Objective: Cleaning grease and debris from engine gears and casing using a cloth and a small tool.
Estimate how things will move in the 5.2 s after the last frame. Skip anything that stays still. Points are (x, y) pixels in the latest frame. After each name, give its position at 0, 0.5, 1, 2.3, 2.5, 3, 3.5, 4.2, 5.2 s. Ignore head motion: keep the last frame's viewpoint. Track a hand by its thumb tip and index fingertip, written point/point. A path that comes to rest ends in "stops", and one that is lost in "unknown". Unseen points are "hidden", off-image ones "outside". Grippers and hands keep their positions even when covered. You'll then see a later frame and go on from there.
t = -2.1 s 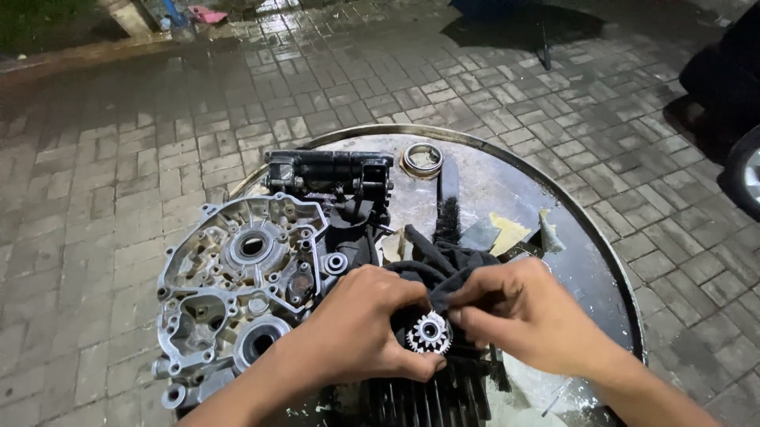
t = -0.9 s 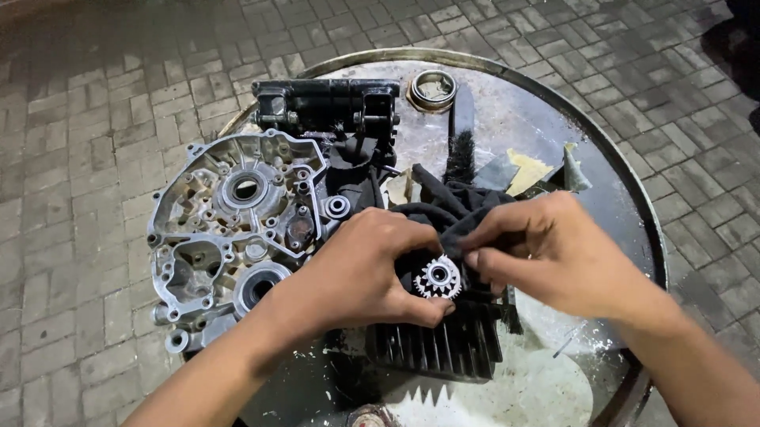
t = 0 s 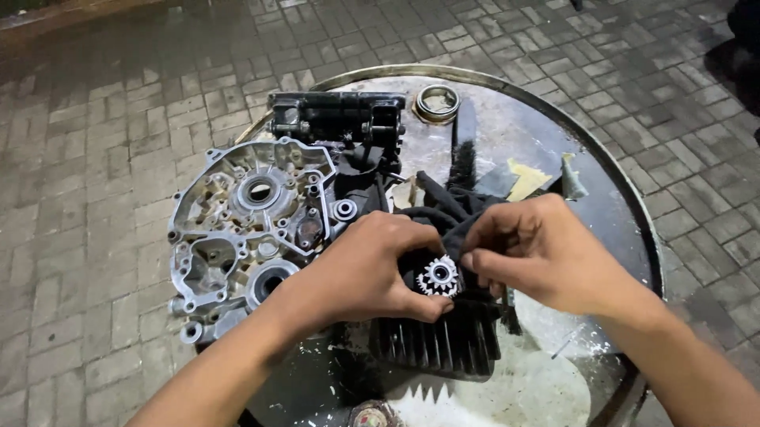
left hand: (450, 309)/(444, 262) (446, 309)/(439, 259) (448, 309)/(448, 262) (437, 303)/(460, 234) (437, 302)/(462, 240) (426, 302)/(467, 235) (421, 304)/(472, 231) (443, 308)/(453, 243) (433, 302)/(470, 211)

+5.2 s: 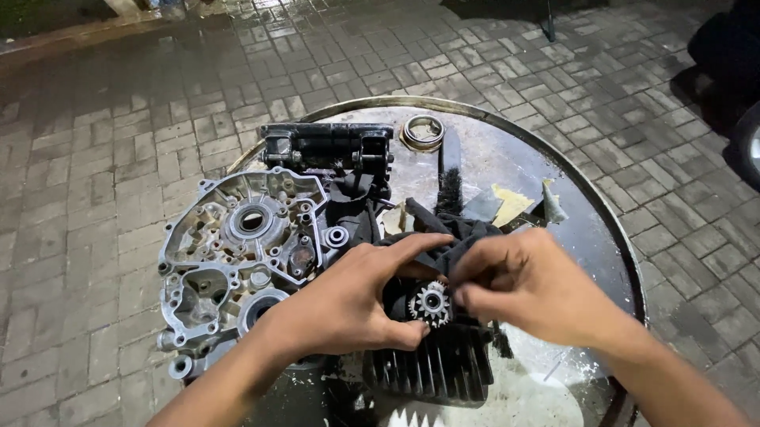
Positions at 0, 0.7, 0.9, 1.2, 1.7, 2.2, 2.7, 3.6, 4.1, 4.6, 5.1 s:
small gray sandpaper scrap: (450, 291) (450, 289) (450, 289) (450, 307) (459, 284) (450, 313) (448, 312) (458, 295) (454, 298) stops
left hand: (425, 330)/(458, 239) (420, 335)/(453, 252) (421, 338)/(453, 256) (420, 336)/(450, 255) (418, 333)/(452, 260) (423, 335)/(451, 258) (421, 333)/(452, 261) (420, 332)/(453, 257) (417, 332)/(454, 258) (424, 332)/(444, 282) (417, 327)/(441, 285)
right hand: (458, 300)/(448, 300) (458, 294)/(451, 292) (456, 296)/(451, 296) (459, 310)/(457, 315) (467, 284)/(466, 285) (455, 317)/(449, 312) (451, 323)/(462, 313) (464, 301)/(463, 299) (460, 303)/(458, 304) (454, 298)/(454, 298) (456, 300)/(460, 306)

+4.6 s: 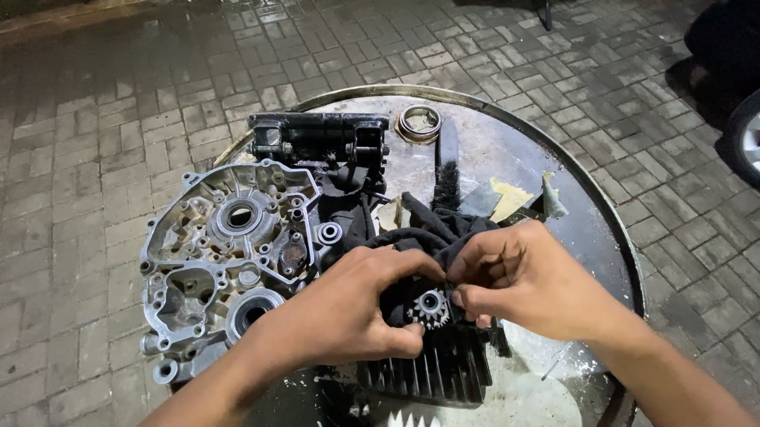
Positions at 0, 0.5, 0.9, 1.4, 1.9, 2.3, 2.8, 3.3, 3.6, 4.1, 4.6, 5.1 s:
small gray sandpaper scrap: (451, 297) (450, 292) (449, 296) (456, 275) (445, 285) (455, 267) (443, 287) (441, 289) (444, 284) (443, 288) stops
right hand: (451, 298)/(451, 298) (454, 300)/(457, 306) (454, 304)/(463, 314) (463, 282)/(460, 289) (458, 289)/(453, 292) (461, 271)/(461, 271) (446, 296)/(449, 297) (446, 303)/(443, 305) (456, 289)/(454, 292) (452, 297)/(452, 299) (447, 302)/(454, 307) (450, 293)/(458, 293)

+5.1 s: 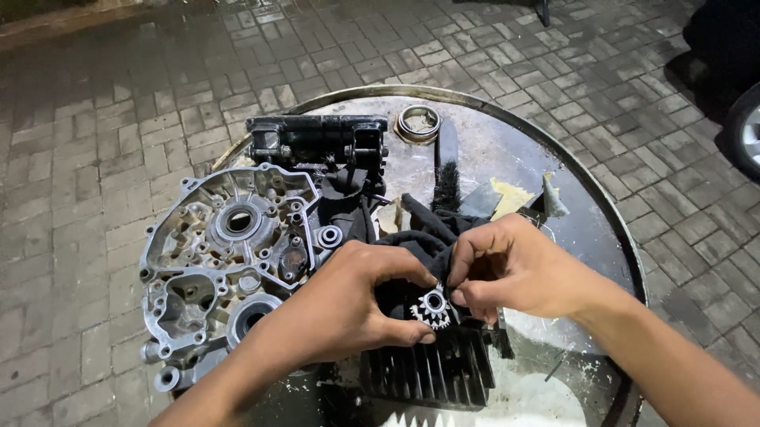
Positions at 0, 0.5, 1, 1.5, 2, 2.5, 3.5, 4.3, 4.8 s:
small gray sandpaper scrap: (446, 294) (446, 294) (446, 303) (449, 319) (453, 283) (447, 296) (455, 272) (447, 299) (444, 296)
left hand: (434, 345)/(434, 290) (437, 338)/(439, 287) (446, 342)/(447, 291) (445, 338)/(447, 284) (443, 339)/(448, 284) (437, 345)/(443, 282) stops
right hand: (450, 294)/(458, 295) (453, 296)/(460, 297) (447, 305)/(452, 307) (447, 310)/(448, 318) (452, 279)/(454, 282) (451, 298)/(451, 303) (465, 283)/(437, 253) (450, 292)/(452, 290) (448, 283)/(448, 288)

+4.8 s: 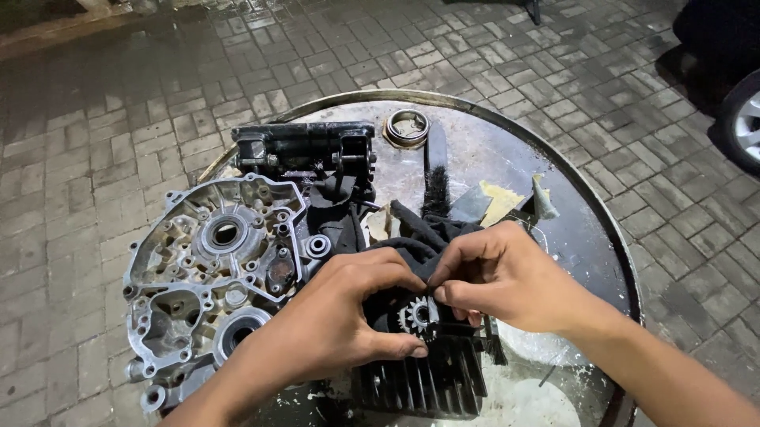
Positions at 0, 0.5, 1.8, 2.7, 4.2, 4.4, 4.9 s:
small gray sandpaper scrap: (432, 306) (433, 307) (434, 296) (437, 319) (424, 290) (427, 295) (421, 293)
right hand: (436, 293)/(436, 298) (436, 294)/(435, 300) (440, 284)/(433, 289) (435, 305)/(437, 314) (430, 304)/(415, 287) (436, 308)/(429, 300) (423, 297)/(420, 292)

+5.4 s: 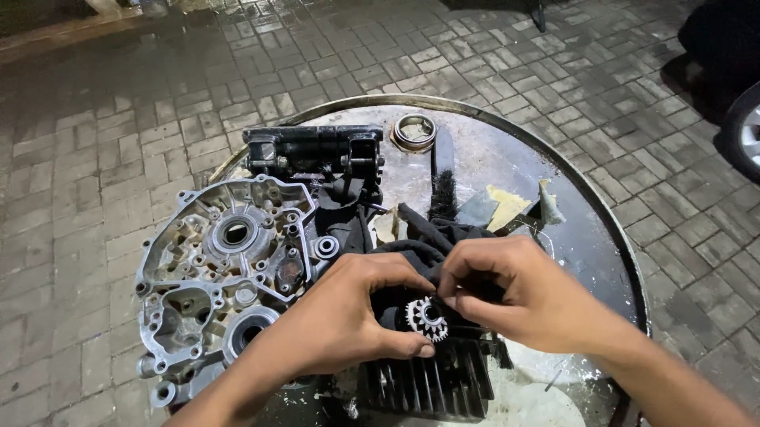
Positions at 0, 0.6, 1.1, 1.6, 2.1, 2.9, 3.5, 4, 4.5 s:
small gray sandpaper scrap: (442, 299) (433, 301) (442, 300) (445, 292) (452, 286) (436, 311) (442, 315) (457, 298) (440, 312)
right hand: (453, 302)/(446, 305) (448, 302)/(445, 304) (457, 300)/(457, 304) (451, 300)/(446, 291) (457, 293)/(458, 289) (440, 319)/(432, 315) (453, 320)/(446, 323) (464, 305)/(465, 308) (445, 313)/(443, 316)

